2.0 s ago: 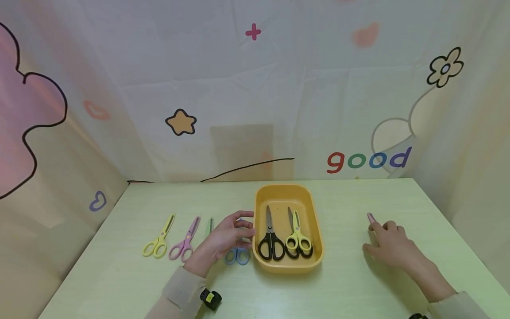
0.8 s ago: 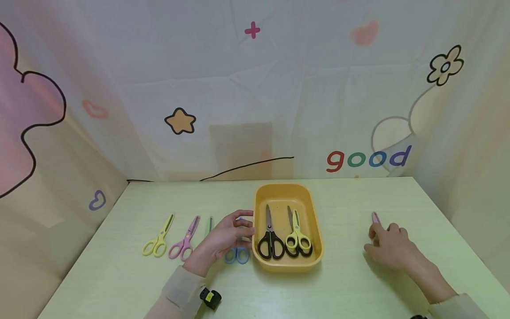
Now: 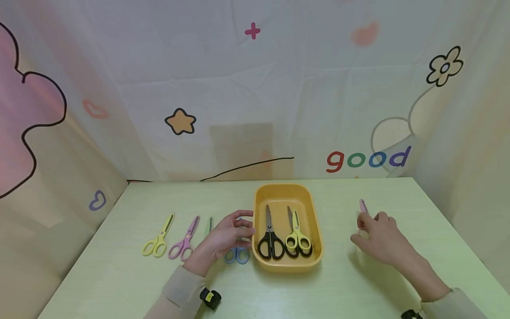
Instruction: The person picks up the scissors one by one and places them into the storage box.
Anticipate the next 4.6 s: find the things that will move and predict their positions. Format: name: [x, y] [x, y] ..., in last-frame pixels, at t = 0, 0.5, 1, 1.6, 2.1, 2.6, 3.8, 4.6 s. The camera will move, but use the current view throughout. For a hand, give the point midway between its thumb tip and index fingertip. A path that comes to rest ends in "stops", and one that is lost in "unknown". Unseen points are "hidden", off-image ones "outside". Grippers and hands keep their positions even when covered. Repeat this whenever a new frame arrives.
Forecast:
pink scissors: [366, 213] [355, 208] [337, 205] [316, 204] [302, 210] [298, 216] [299, 218] [298, 232]
right hand: [352, 227] [342, 225] [327, 222] [308, 224] [294, 228] [289, 232] [288, 232] [311, 208]

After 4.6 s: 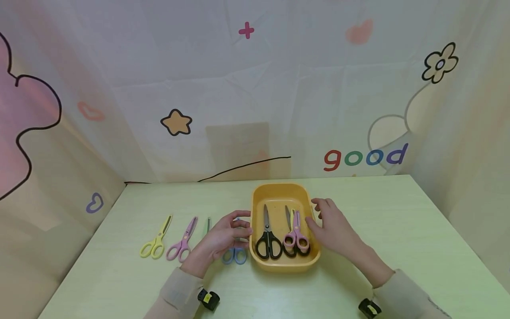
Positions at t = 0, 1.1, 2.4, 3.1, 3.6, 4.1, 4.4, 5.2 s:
blue scissors: [235, 249] [235, 249] [235, 249] [237, 236] [235, 234] stops
left hand: [256, 218] [255, 217] [250, 229] [249, 248] stops

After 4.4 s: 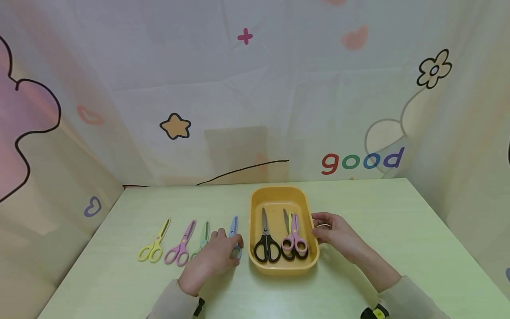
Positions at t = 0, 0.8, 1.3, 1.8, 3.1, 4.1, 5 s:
blue scissors: [233, 235] [233, 233] [232, 226] [228, 216] [266, 214] [272, 229] [270, 230]
left hand: [245, 249] [245, 250] [243, 241] [240, 231] [276, 232] [283, 240] [283, 237]

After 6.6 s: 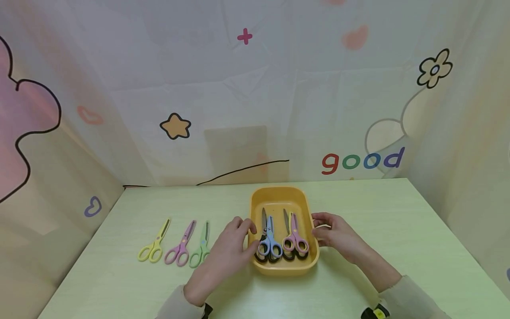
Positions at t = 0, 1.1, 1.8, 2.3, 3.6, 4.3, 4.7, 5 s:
green scissors: [203, 244] [203, 244] [205, 237] [209, 234] [213, 229] [214, 229] [217, 220] [219, 215]
left hand: [259, 233] [227, 241] [218, 249] [222, 246] [226, 240] [228, 238] [230, 231] [232, 226]

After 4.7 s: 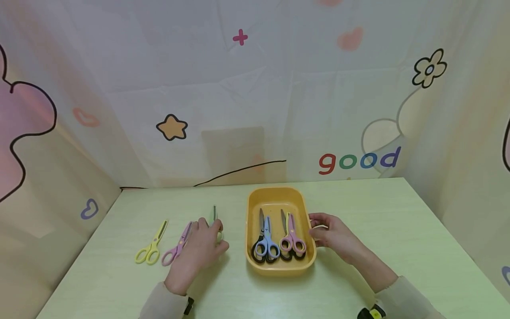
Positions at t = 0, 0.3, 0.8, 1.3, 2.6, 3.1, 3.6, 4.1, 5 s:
green scissors: [214, 221] [216, 216] [227, 213] [245, 211] [266, 223] [265, 225] [263, 224] [261, 234] [261, 234]
left hand: [228, 231] [229, 227] [240, 225] [256, 225] [276, 235] [275, 240] [275, 241] [275, 234] [253, 222]

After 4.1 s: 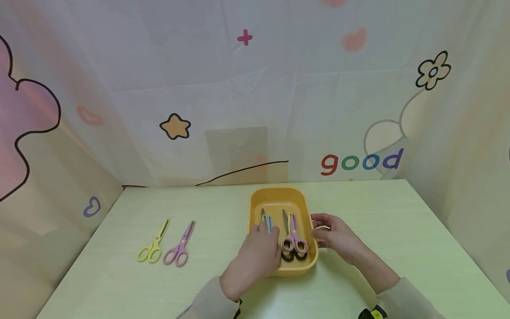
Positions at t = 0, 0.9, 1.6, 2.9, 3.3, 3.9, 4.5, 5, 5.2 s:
pink scissors: [182, 244] [182, 244] [182, 244] [187, 234] [188, 233] [199, 227] [205, 226] stops
left hand: [277, 235] [256, 222] [225, 231] [196, 243] [196, 243] [208, 240] [219, 236] stops

